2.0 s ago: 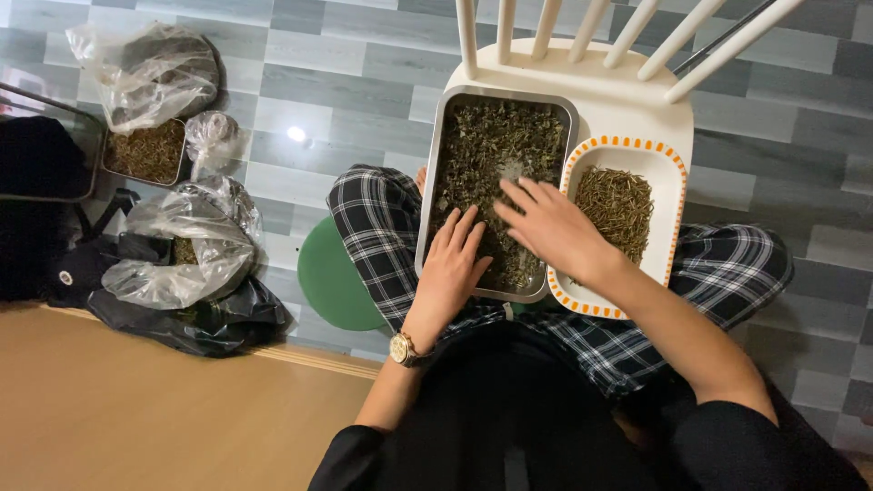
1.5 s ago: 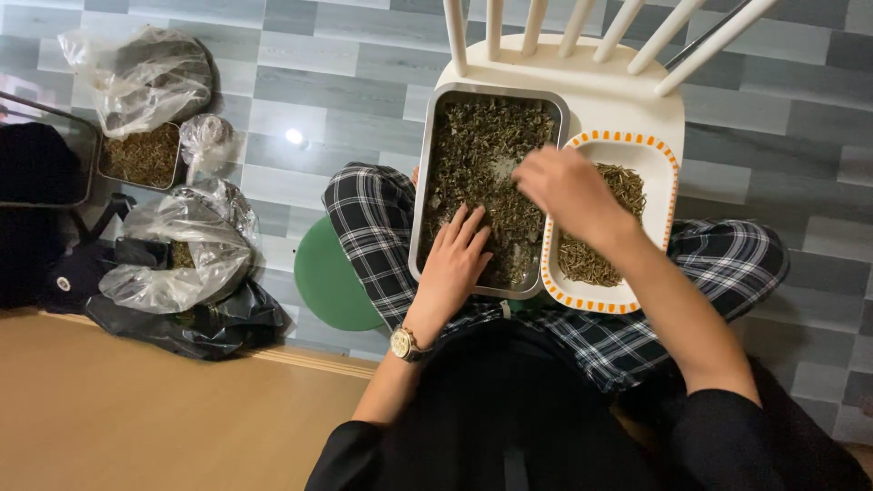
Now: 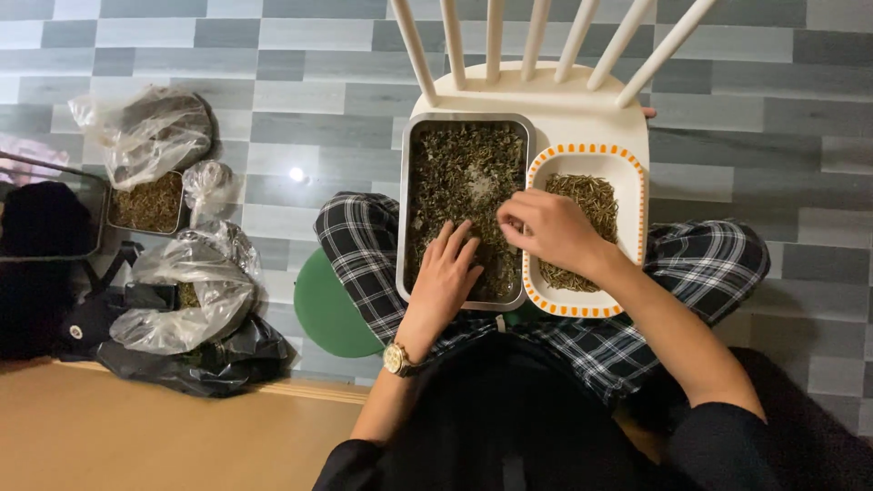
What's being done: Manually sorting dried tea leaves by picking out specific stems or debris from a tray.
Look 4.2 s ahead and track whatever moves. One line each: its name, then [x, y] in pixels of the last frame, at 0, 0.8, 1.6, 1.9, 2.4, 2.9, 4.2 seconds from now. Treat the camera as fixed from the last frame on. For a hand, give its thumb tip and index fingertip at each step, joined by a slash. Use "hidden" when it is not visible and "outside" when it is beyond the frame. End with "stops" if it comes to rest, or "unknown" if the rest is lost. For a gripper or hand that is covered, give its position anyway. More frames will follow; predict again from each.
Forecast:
left hand: [479, 270]/[475, 239] [480, 271]/[474, 240] [478, 272]/[473, 237] [478, 272]/[472, 238] [478, 272]/[472, 237] [472, 259]/[471, 232] [518, 287]/[513, 245]
right hand: [503, 226]/[506, 222] [507, 195]/[507, 185] [490, 189]/[482, 179] [489, 208]/[479, 201] [486, 237]/[491, 225] [560, 249]/[571, 245] [560, 254]/[567, 240]

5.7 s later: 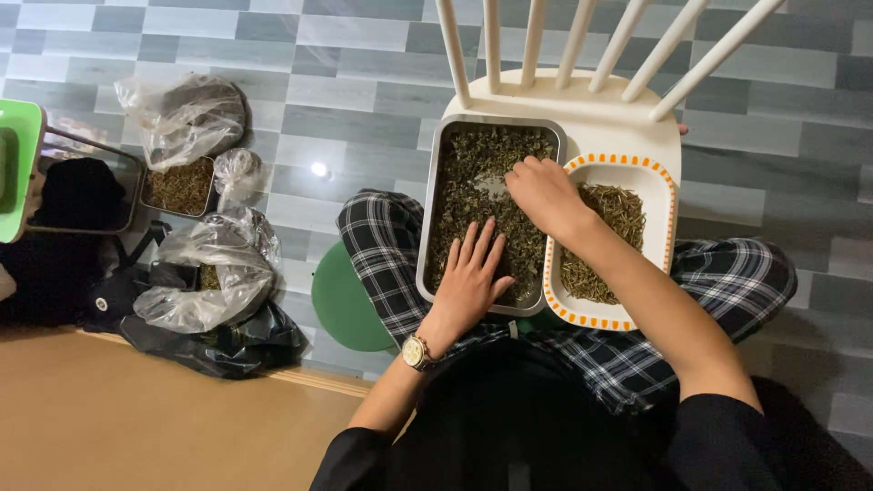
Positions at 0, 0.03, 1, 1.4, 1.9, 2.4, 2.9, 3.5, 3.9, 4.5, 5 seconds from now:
left hand: [510, 280]/[500, 236] [511, 281]/[500, 236] [513, 280]/[501, 235] [512, 281]/[500, 236] [509, 281]/[499, 237] [505, 232]/[504, 188] [508, 244]/[507, 199] [515, 261]/[513, 212] [505, 273]/[500, 220] [482, 253]/[489, 237] [495, 284]/[487, 258]
right hand: [521, 189]/[518, 186] [521, 189]/[518, 186] [511, 192]/[511, 185] [505, 200]/[511, 190] [535, 212]/[545, 206] [592, 253]/[600, 238] [590, 261]/[596, 251] [531, 288]/[539, 250] [513, 242]/[513, 221] [515, 221]/[516, 210] [517, 216]/[525, 209]

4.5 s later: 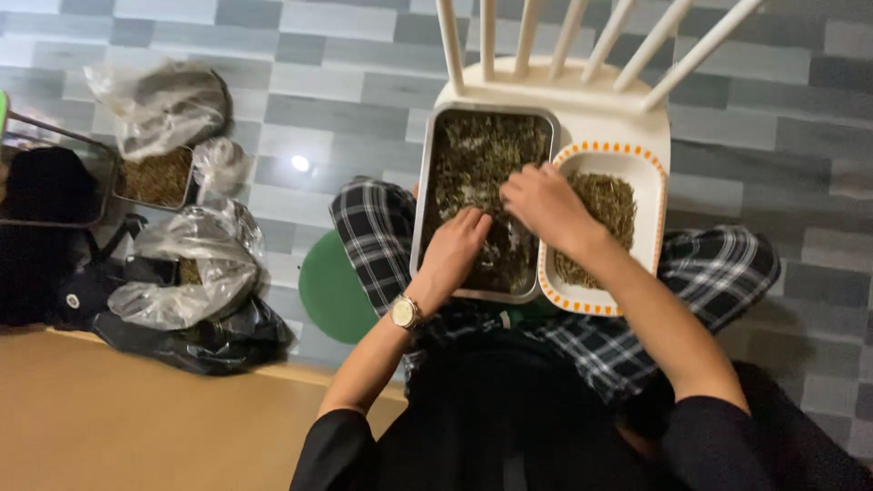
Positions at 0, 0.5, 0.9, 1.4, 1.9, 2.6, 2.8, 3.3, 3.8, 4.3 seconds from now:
left hand: [476, 244]/[483, 228] [490, 274]/[481, 248] [497, 278]/[482, 242] [495, 276]/[483, 240] [494, 275]/[482, 238] [493, 275]/[481, 240] [490, 275]/[480, 241] [472, 255]/[473, 243] [472, 245]/[465, 237] [497, 251]/[497, 236]
right hand: [509, 211]/[510, 200] [512, 206]/[520, 198] [458, 201]/[463, 192] [460, 195]/[463, 191] [455, 197]/[457, 195] [491, 233]/[492, 226] [494, 236]/[496, 226] [501, 240]/[503, 230] [520, 254]/[525, 249] [528, 256]/[533, 248]

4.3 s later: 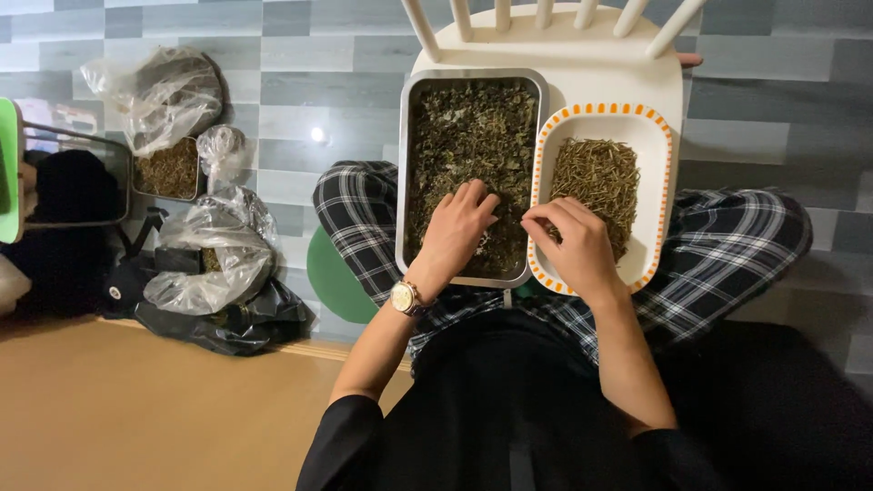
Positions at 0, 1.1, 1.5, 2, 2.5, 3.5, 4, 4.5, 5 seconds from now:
left hand: [494, 221]/[492, 205] [475, 199]/[486, 184] [490, 201]/[481, 198] [483, 224]/[481, 191] [476, 207]/[479, 198] [478, 202]/[484, 185] [459, 166]/[469, 145] [463, 182]/[454, 168] [439, 190]/[434, 182]
right hand: [524, 226]/[530, 217] [518, 232]/[527, 225] [520, 231]/[528, 224] [520, 233]/[527, 226] [516, 234]/[525, 227] [517, 235]/[524, 227] [521, 228]/[525, 220] [499, 180]/[506, 167] [503, 169]/[506, 169]

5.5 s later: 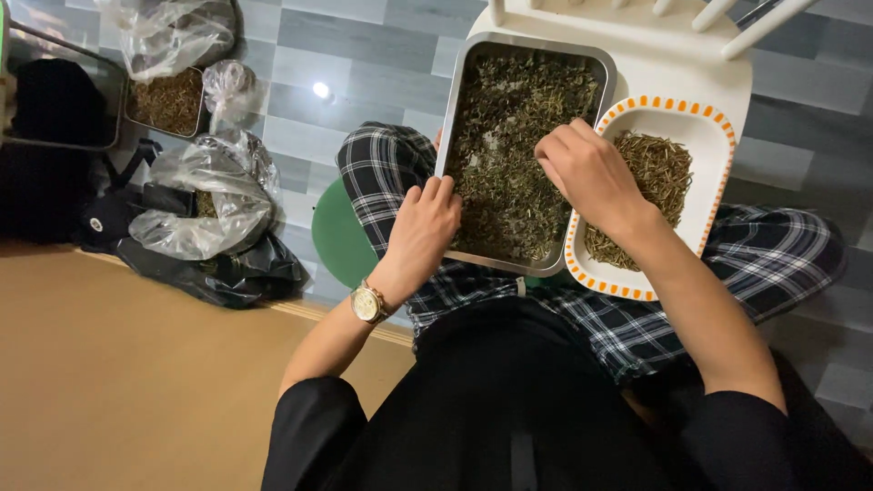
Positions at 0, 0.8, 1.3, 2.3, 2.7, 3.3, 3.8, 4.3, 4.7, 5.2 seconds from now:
left hand: [446, 215]/[446, 210] [446, 219]/[448, 216] [464, 212]/[458, 209] [444, 215]/[451, 205] [452, 212]/[459, 203] [465, 205]/[469, 197] [538, 260]/[540, 252] [530, 200]/[527, 192] [513, 140]/[515, 120] [512, 152]/[504, 142]
right hand: [541, 162]/[544, 156] [613, 211]/[623, 209] [614, 225]/[622, 217] [596, 226]/[610, 223] [590, 224]/[604, 220] [586, 232]/[600, 226] [552, 262]/[563, 252] [585, 242]/[592, 237] [630, 235]/[638, 231] [631, 229]/[642, 228]

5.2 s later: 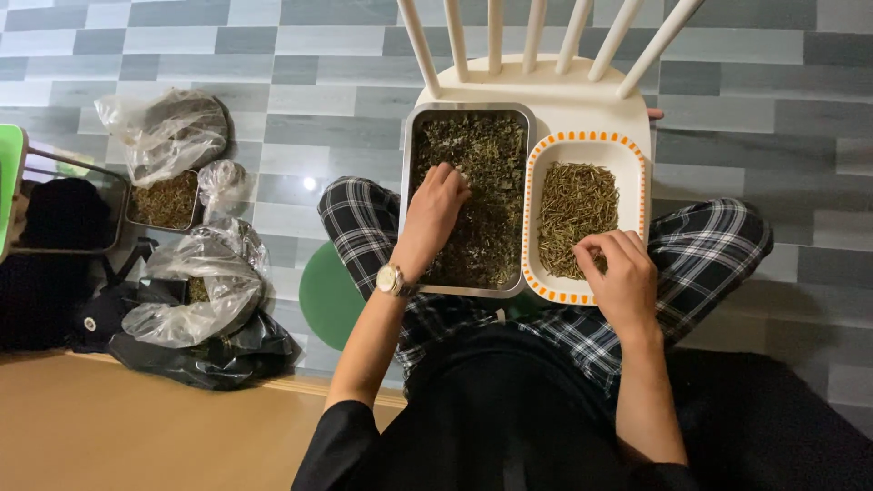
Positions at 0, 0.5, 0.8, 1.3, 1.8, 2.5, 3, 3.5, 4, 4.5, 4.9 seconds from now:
thin dried tea stem: hidden hidden hidden hidden [477, 155] [537, 206] [601, 253] hidden hidden hidden hidden
left hand: [467, 196]/[459, 189] [472, 246]/[455, 245] [468, 246]/[450, 246] [462, 250]/[447, 249] [462, 253]/[445, 252] [482, 254]/[474, 251] [560, 263]/[574, 246] [479, 216]/[477, 204] [449, 156]/[456, 146] [467, 151]/[477, 133] [477, 151]/[476, 146]
right hand: [577, 249]/[585, 246] [500, 266]/[507, 259] [496, 193]/[501, 180] [476, 155]/[477, 156] [480, 158]/[483, 149] [542, 216]/[540, 207] [605, 256]/[612, 250] [527, 252]/[530, 242] [498, 261]/[500, 244] [511, 262]/[515, 247] [517, 260]/[522, 248]

